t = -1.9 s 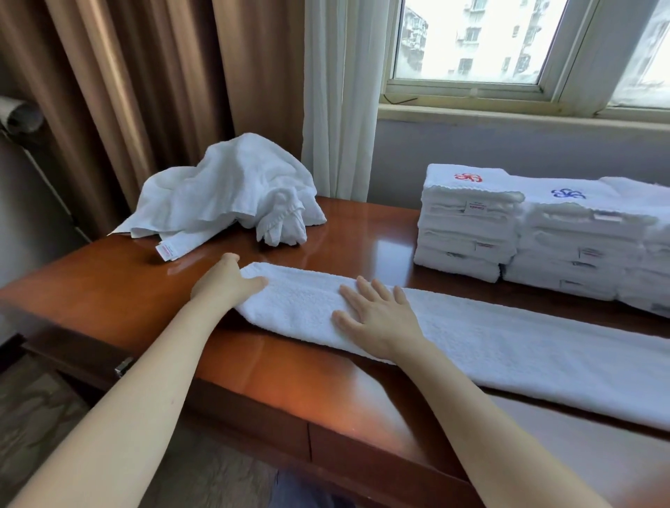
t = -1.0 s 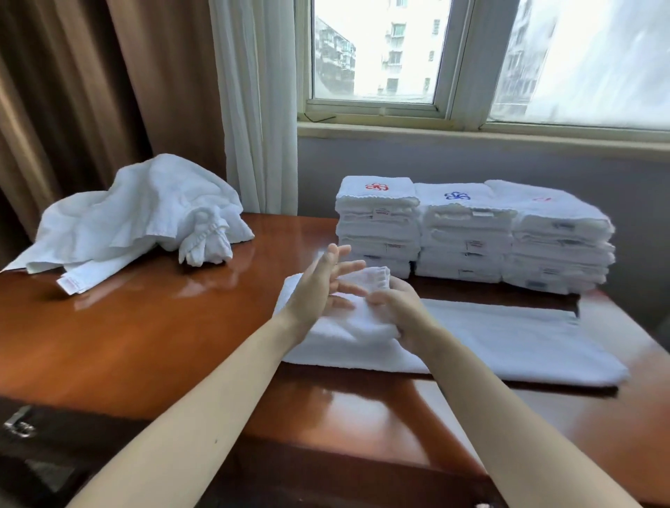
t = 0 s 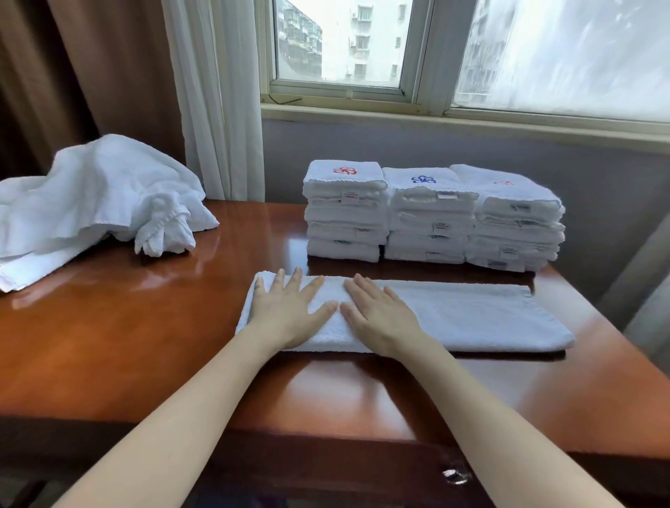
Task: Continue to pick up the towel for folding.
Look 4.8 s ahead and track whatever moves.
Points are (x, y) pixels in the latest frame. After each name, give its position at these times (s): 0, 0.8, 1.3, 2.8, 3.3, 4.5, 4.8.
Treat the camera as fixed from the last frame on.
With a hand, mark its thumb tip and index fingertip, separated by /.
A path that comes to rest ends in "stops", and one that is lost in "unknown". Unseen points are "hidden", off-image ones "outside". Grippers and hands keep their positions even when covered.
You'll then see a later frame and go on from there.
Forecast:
white towel with red flower: (408, 314) (371, 318) (366, 318) (317, 295) (297, 312) (300, 320) (321, 339)
left hand: (334, 302)/(320, 273) (462, 317)/(459, 289) (509, 339)/(516, 316) (283, 254)/(294, 247) (244, 279)/(249, 275) (307, 308)/(274, 283) (327, 318)/(292, 290)
right hand: (346, 300)/(346, 278) (507, 309)/(509, 282) (544, 341)/(535, 311) (336, 256)/(332, 234) (315, 289)/(323, 273) (346, 287)/(342, 274) (369, 305)/(384, 271)

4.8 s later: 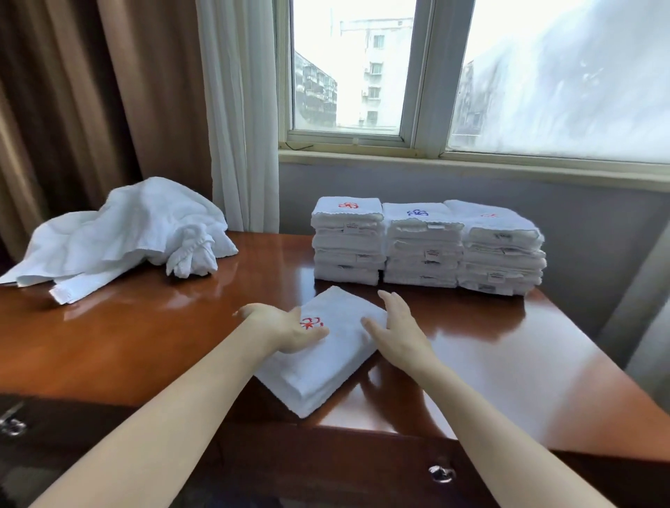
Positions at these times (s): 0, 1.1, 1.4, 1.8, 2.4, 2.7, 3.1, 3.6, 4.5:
white towel with red flower: (322, 348) (348, 356) (343, 310) (351, 234) (354, 158) (352, 182) (352, 199) (333, 194) (333, 194)
left hand: (327, 327)/(298, 305) (312, 360)/(324, 312) (298, 327)/(316, 263) (307, 250)/(323, 189) (322, 157)/(333, 122) (325, 180)/(330, 155) (325, 197)/(331, 192) (284, 203)/(289, 189) (140, 256)/(138, 230)
right hand: (365, 318)/(379, 290) (391, 365)/(378, 306) (390, 330)/(382, 260) (396, 257)/(391, 191) (384, 165)/(384, 125) (381, 187)/(380, 157) (383, 204)/(377, 195) (319, 188)/(307, 172) (187, 246)/(175, 226)

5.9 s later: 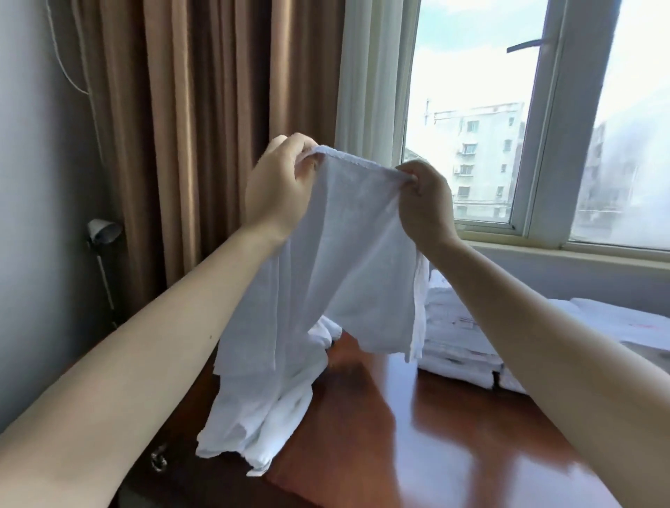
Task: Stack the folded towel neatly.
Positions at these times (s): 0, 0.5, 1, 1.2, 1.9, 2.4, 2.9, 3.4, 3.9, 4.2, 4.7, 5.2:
white towel with red flower: (340, 257) (449, 300) (538, 320) (536, 315) (512, 354) (503, 368) (483, 423) (482, 467) (473, 486) (488, 493) (467, 487) (530, 499)
left hand: (315, 151)/(317, 159) (466, 101)/(443, 114) (548, 162)/(511, 166) (541, 200)/(505, 206) (483, 275)/(471, 283) (501, 145)/(482, 155) (461, 290)/(455, 289) (467, 428)/(459, 411) (472, 471)/(471, 435) (551, 445)/(533, 424) (588, 446)/(594, 401) outside
right hand: (414, 191)/(391, 179) (612, 118)/(573, 100) outside/(660, 156) outside/(634, 200) (618, 288)/(605, 295) outside/(649, 167) (552, 306)/(544, 307) (550, 444)/(533, 433) (541, 479)/(522, 461) (618, 438)/(595, 419) (655, 506)/(620, 453) outside

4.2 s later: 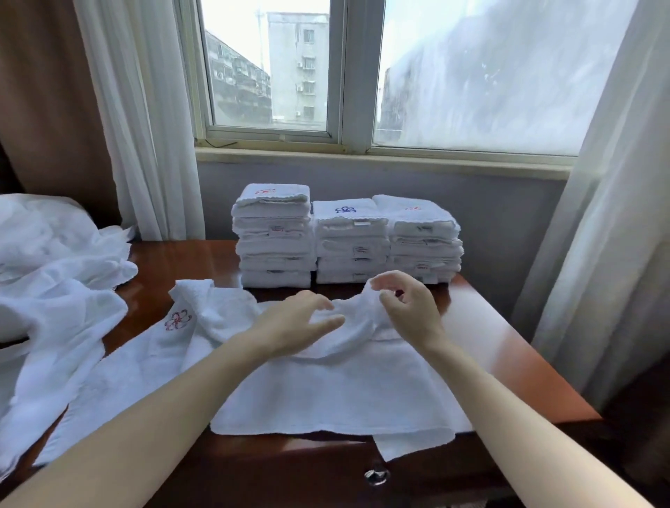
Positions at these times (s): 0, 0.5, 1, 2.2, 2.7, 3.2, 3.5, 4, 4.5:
white towel with red flower: (304, 372) (292, 374) (328, 364) (380, 365) (351, 373) (346, 373) (330, 373) (330, 373) (301, 366)
left hand: (341, 317)/(333, 305) (373, 307)/(378, 273) (435, 281)/(430, 248) (471, 283)/(469, 295) (420, 321)/(433, 308) (413, 316)/(409, 300) (393, 308)/(394, 292) (255, 292)/(265, 280) (159, 307)/(172, 287)
right hand: (384, 295)/(370, 286) (408, 333)/(392, 305) (446, 240)/(440, 231) (543, 302)/(533, 289) (489, 313)/(495, 295) (505, 317)/(503, 304) (437, 308)/(428, 294) (297, 299)/(286, 290) (195, 286)/(195, 275)

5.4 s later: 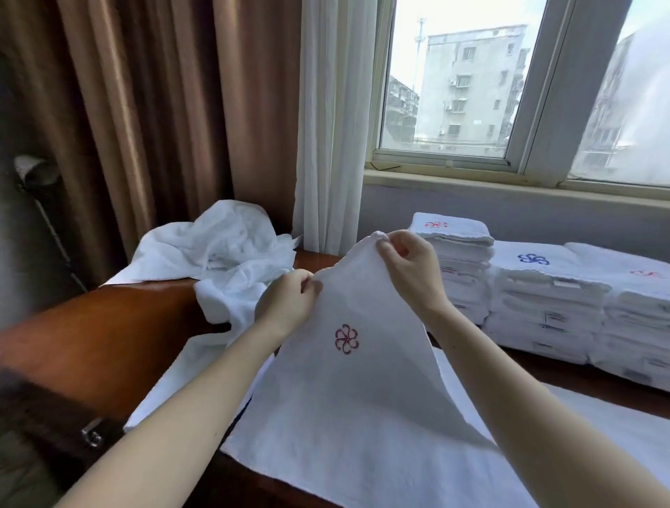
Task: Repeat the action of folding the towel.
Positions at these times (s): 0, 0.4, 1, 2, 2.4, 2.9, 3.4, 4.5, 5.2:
white towel with red flower: (440, 414) (460, 437) (460, 437) (460, 437) (456, 448) (468, 446) (463, 441) (507, 470) (507, 470)
crumpled white towel: (225, 325) (216, 337) (200, 332) stops
left hand: (315, 278)/(317, 294) (270, 339)/(288, 314) (262, 333)/(279, 318) (545, 390)/(563, 378) (663, 448)/outside outside outside/(655, 410) (398, 374)/(398, 345) (367, 431)/(376, 388)
right hand: (381, 236)/(378, 248) (331, 325)/(317, 322) (293, 355)/(290, 330) (651, 432)/(618, 392) outside outside outside (418, 377)/(418, 351) (421, 433)/(415, 392)

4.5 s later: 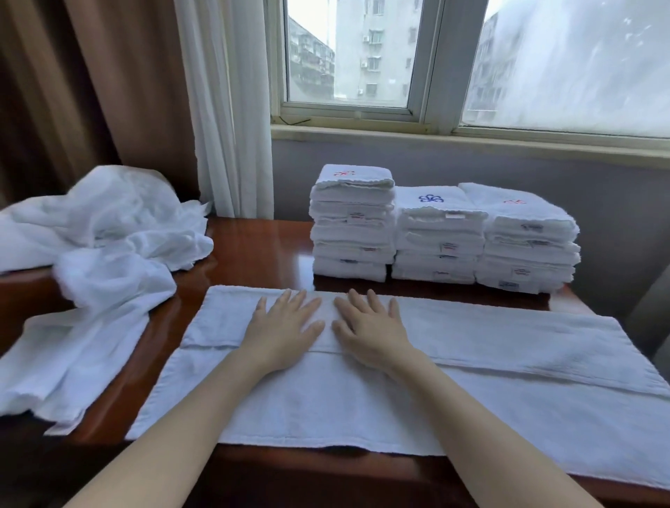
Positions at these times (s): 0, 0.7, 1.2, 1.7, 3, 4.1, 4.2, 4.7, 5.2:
white towel with red flower: (403, 372) (403, 372) (403, 372) (419, 380) (394, 335) (366, 338) (372, 337) (383, 338) (380, 338)
left hand: (319, 320)/(318, 294) (289, 376)/(297, 336) (227, 474)/(253, 415) (191, 444)/(205, 420) (197, 319)/(211, 286) (484, 333)/(501, 330) (494, 336)/(508, 331) (519, 348)/(501, 317) (535, 352)/(512, 314)
right hand: (337, 319)/(337, 296) (340, 366)/(334, 332) (330, 468)/(321, 395) (365, 441)/(366, 433) (367, 305)/(366, 307) (557, 355)/(534, 329) (584, 355)/(559, 328) (558, 333)/(542, 312) (557, 332)/(558, 323)

